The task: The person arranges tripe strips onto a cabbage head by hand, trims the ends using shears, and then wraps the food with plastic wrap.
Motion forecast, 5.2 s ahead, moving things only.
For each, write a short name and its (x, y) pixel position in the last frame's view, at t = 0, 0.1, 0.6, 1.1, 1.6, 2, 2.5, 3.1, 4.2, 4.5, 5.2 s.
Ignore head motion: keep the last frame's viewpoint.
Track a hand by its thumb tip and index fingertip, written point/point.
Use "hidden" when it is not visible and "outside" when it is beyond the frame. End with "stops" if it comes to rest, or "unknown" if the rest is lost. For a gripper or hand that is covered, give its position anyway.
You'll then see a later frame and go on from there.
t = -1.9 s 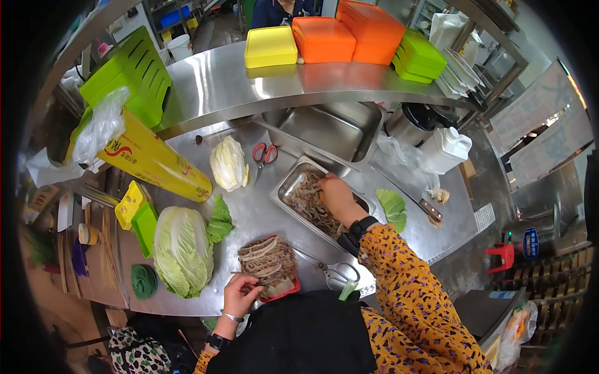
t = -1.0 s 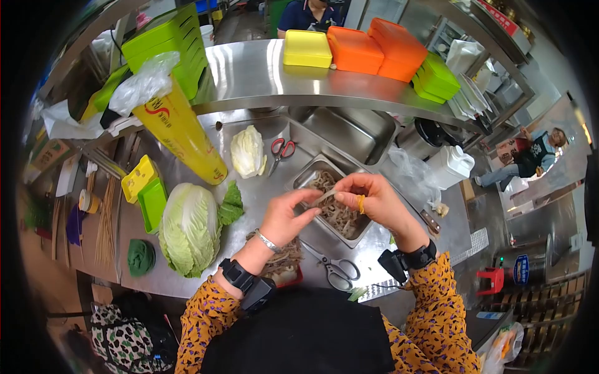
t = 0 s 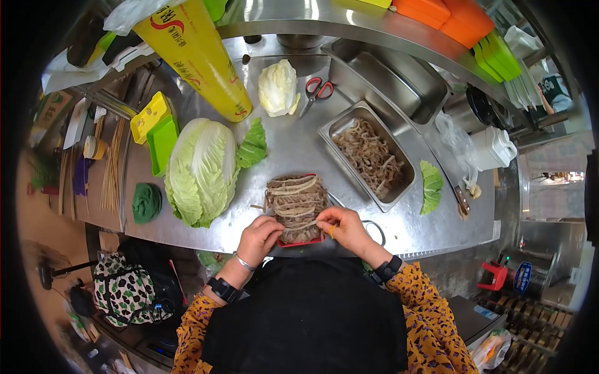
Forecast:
pale tripe strip: (299, 226) (299, 224) (300, 223) (300, 223) (297, 210) (296, 202) (296, 202) hidden hidden hidden hidden
thin tripe strip: hidden hidden hidden hidden hidden (378, 168) (390, 159) (335, 201) (297, 209) stops
left hand: (280, 233)/(281, 229) (279, 230)/(280, 225) (282, 226)/(279, 224) (281, 229)/(279, 225) (278, 215)/(272, 214) (271, 215)/(270, 211) (257, 216)/(255, 210) (320, 214)/(326, 201) (281, 214)/(278, 210) stops
right hand: (319, 225)/(320, 221) (321, 222)/(323, 218) (318, 224)/(323, 220) (322, 226)/(322, 222) (320, 211)/(322, 206) (381, 172)/(381, 168) (401, 162)/(400, 157) (351, 209)/(352, 204) (315, 210)/(319, 206) (316, 210)/(319, 206) (386, 179)/(383, 175)

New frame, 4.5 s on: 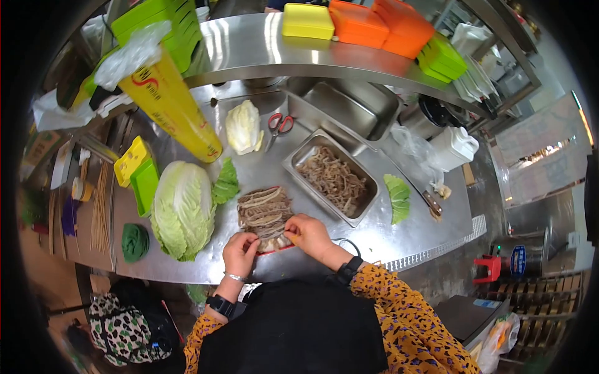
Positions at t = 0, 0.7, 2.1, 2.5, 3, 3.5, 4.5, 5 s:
pale grey tripe strip: hidden (346, 194) (307, 196) (291, 232) (281, 248) (280, 250) (275, 236) (275, 236)
left hand: (258, 242)/(255, 239) (256, 244)/(252, 240) (294, 214)/(299, 197) (277, 245)/(279, 237) (264, 261)/(264, 257) (266, 266)/(266, 259) (258, 244)/(257, 242) (260, 246)/(257, 245)
right hand: (288, 234)/(290, 230) (349, 197)/(346, 194) (320, 197)/(316, 198) (304, 230)/(304, 228) (294, 245)/(293, 242) (294, 248)/(291, 244) (291, 236)/(292, 232) (292, 236)/(293, 233)

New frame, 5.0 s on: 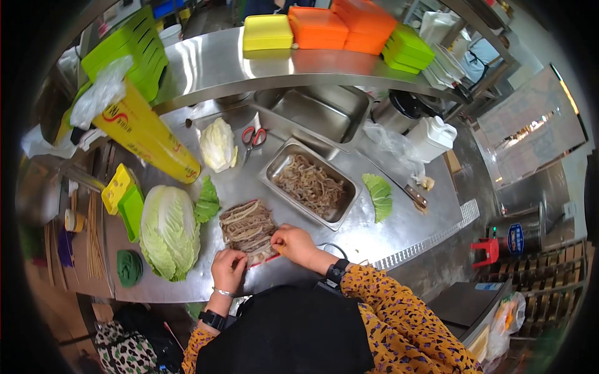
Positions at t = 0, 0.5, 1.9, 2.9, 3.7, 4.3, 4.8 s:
long tripe strip: hidden hidden (322, 180) (300, 192) (383, 247) hidden hidden
left hand: (245, 259)/(242, 259) (244, 262)/(241, 261) (226, 258)/(224, 253) (277, 178)/(292, 174) (381, 234)/(388, 228) (311, 216)/(315, 210) (285, 212)/(289, 209)
right hand: (275, 246)/(275, 244) (329, 184)/(329, 185) (324, 184)/(326, 182) (314, 201)/(313, 196) (395, 235)/(386, 224) (438, 269)/(425, 278) (421, 282)/(411, 287)

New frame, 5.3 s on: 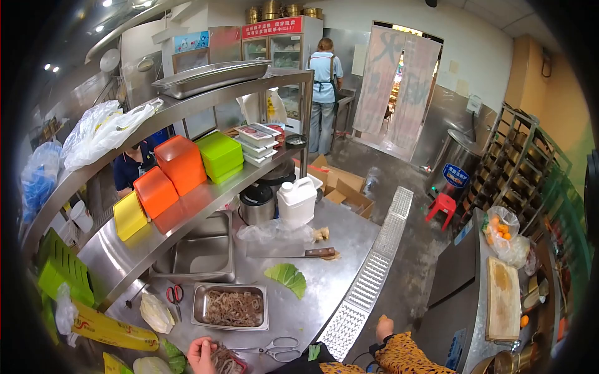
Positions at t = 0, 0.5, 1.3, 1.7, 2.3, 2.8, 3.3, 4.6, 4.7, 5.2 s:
long tripe strip: hidden (240, 315) (198, 368) (188, 372) outside outside outside outside outside outside
left hand: (206, 343)/(209, 341) (219, 341)/(213, 331) (216, 373)/(212, 365) (197, 373)/(193, 366) outside/(181, 371) outside outside/(179, 373) (207, 371)/(206, 367) (205, 372)/(205, 367) outside
right hand: (380, 314)/(376, 323) (266, 280)/(236, 296) (206, 340)/(199, 356) (215, 353)/(207, 352) (210, 367)/(207, 364) (211, 365)/(208, 362) (207, 356)/(203, 351) (209, 368)/(203, 363) (209, 368)/(207, 363) (232, 373)/(228, 370)

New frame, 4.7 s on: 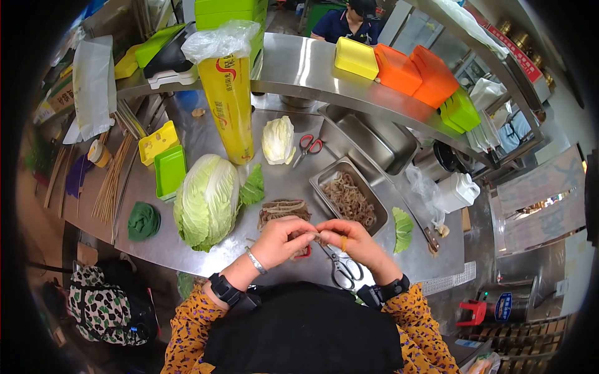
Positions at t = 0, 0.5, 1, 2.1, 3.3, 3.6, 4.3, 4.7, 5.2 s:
long tripe strip: (316, 237) (303, 253) (291, 248) (293, 247) (297, 245) (297, 245) hidden hidden hidden
long brown-edged tripe strip: hidden hidden hidden hidden (376, 205) (382, 191) (357, 207) (406, 259) hidden
left hand: (313, 238)/(314, 233) (286, 261)/(291, 253) (277, 254)/(275, 250) (275, 249)/(271, 247) (265, 243)/(266, 237) (302, 223)/(304, 214) (343, 186)/(361, 192) (391, 227)/(396, 218) (339, 214)/(342, 215)
right hand: (322, 239)/(317, 230) (322, 258)/(321, 253) (306, 252)/(309, 249) (308, 250)/(312, 247) (382, 203)/(381, 203) (391, 187)/(386, 186) (375, 204)/(380, 191) (421, 249)/(418, 246) (432, 294)/(434, 289)

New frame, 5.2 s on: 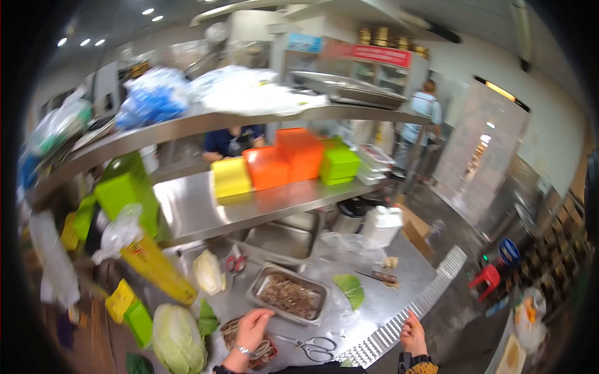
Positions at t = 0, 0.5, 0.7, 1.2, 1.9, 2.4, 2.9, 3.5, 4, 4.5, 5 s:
long brown-edged tripe strip: hidden hidden hidden hidden (322, 290) (262, 307) (231, 308) (226, 332) (252, 355) (251, 350) (247, 351)
left hand: (268, 316)/(272, 314) (261, 314)/(268, 314) (262, 315)/(268, 315) (262, 316)/(266, 319) (271, 317)/(270, 309) (263, 315)/(259, 311) (220, 312)/(226, 310) (205, 335)/(211, 335) (238, 365)/(238, 361) (240, 360)/(237, 357) (231, 357)/(236, 357)
right hand: (411, 317)/(412, 312) (423, 323)/(415, 333) (418, 333)/(411, 341) (413, 349)/(406, 354) (350, 266)/(314, 271) (277, 290)/(253, 291) (258, 304)/(250, 294) (246, 328)/(239, 326) (274, 348)/(273, 346) (267, 342)/(268, 340) (316, 356)/(312, 345)

